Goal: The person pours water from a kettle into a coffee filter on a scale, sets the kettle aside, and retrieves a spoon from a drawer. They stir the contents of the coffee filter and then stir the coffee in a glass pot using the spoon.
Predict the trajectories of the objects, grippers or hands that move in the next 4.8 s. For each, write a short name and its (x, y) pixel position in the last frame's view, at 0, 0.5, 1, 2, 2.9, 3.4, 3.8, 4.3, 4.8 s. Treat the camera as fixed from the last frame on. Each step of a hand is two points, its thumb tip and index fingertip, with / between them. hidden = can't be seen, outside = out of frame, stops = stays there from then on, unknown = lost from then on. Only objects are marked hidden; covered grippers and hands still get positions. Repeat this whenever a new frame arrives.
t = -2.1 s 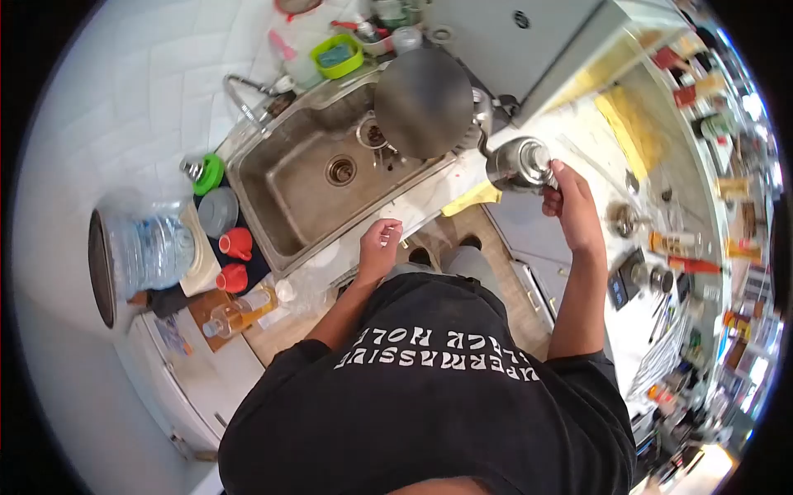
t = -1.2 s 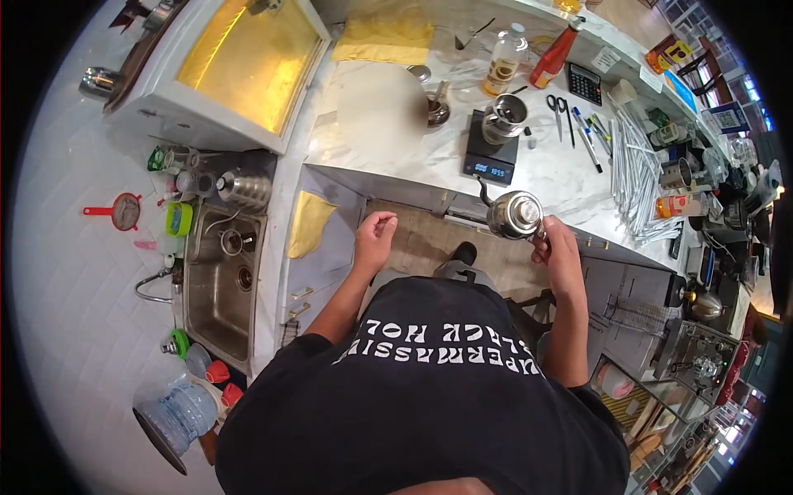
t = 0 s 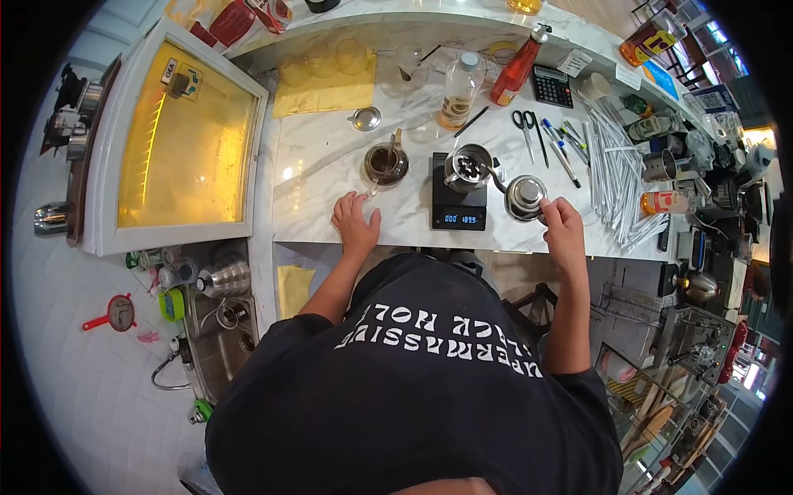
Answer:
small steel gooseneck kettle: (525, 197) (524, 192) (524, 189) (524, 189) (529, 191) (529, 178) (537, 186) (525, 183) (532, 178)
right hand: (543, 200)/(545, 219) (541, 195)/(548, 217) (542, 191)/(551, 213) (539, 189)/(551, 209) (542, 191)/(555, 208) (542, 179)/(555, 195) (549, 187)/(562, 203) (537, 184)/(552, 199) (544, 177)/(559, 194)

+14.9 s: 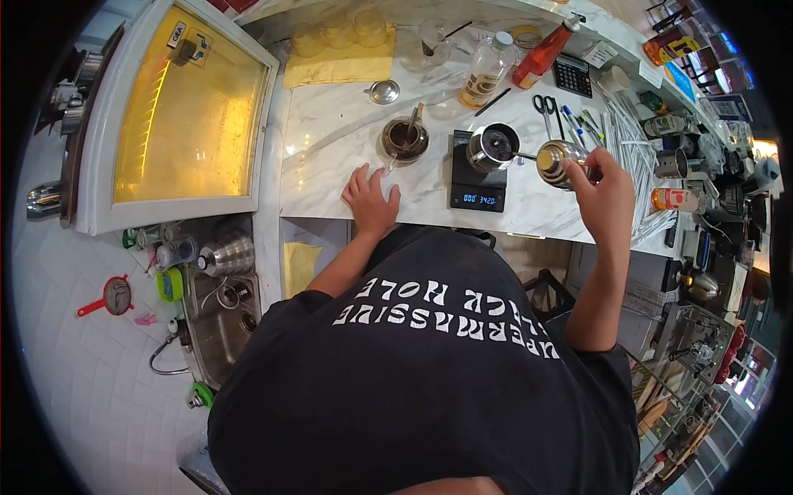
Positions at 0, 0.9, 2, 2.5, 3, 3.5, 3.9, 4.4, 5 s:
small steel gooseneck kettle: (561, 163) (555, 160) (552, 143) (550, 158) (558, 152) (545, 147) (558, 162) (551, 148) (552, 152)
right hand: (568, 162)/(589, 174) (561, 159)/(582, 168) (556, 143)/(578, 153) (554, 157)/(575, 166) (562, 150)/(583, 163) (551, 147)/(573, 160) (563, 162)/(585, 177) (556, 147)/(579, 162) (558, 151)/(579, 165)

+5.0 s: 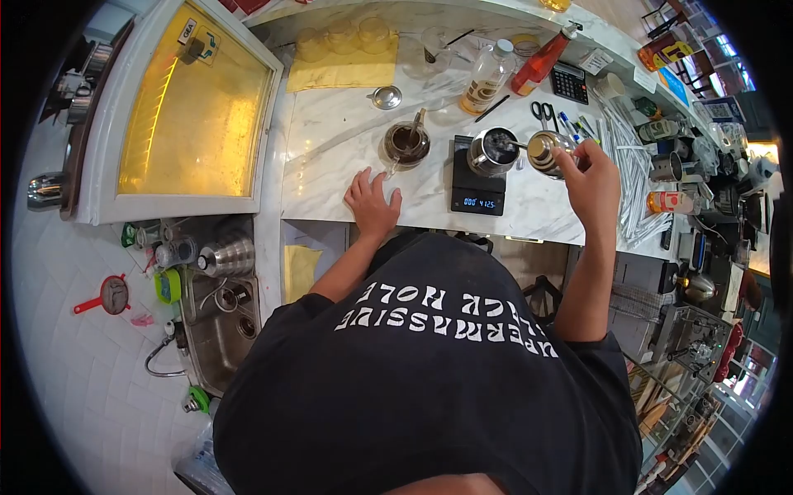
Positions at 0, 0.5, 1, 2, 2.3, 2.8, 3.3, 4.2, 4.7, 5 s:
small steel gooseneck kettle: (551, 153) (548, 158) (555, 166) (535, 230) (454, 252) (235, 303) (165, 279) (197, 256) stops
left hand: (397, 192)/(384, 174) (397, 192)/(384, 174) (397, 194)/(385, 176) (426, 287)/(411, 272) (392, 301)/(377, 292) (295, 343)/(286, 340) (281, 356)/(276, 355) (266, 348)/(259, 348) (271, 349)/(264, 349) (280, 355)/(274, 353)
right hand: (557, 152)/(577, 166) (556, 154)/(575, 171) (572, 159)/(579, 180) (562, 222)/(560, 236) (487, 242)/(491, 250) (252, 274)/(258, 283) (164, 255)/(169, 260) (197, 241)/(204, 243) (202, 237)/(205, 229) (177, 252)/(172, 240)

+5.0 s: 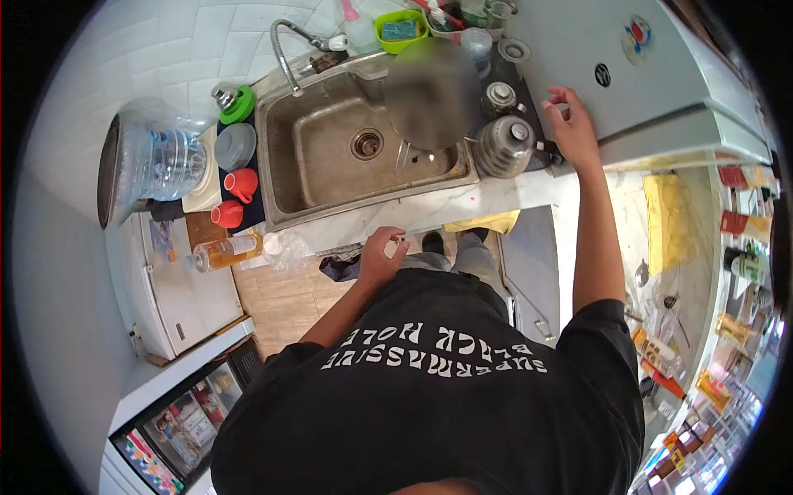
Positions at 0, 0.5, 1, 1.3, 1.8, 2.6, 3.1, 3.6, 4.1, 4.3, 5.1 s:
white cutlery drawer: (510, 323) (510, 323) (510, 323) (510, 323) (511, 338) (515, 345) (517, 363) (513, 370) (514, 382) stops
left hand: (405, 245)/(402, 233) (463, 266)/(466, 253) (508, 348)/(513, 339) (497, 366)/(502, 357) (455, 335)/(458, 329) (440, 323)/(444, 317) (451, 332)/(455, 326) (461, 330)/(464, 324) (472, 335)/(475, 328) (465, 327)/(468, 321) (461, 329)/(463, 321)
right hand: (545, 105)/(550, 91) (580, 306)/(602, 297) (524, 385)/(525, 380) (518, 384)/(519, 379) (533, 374)/(535, 356) (530, 373)/(534, 358) (532, 362)/(524, 359) (520, 363)/(514, 361) (509, 363)/(501, 362) (520, 358)/(517, 359) (518, 361)/(516, 361)

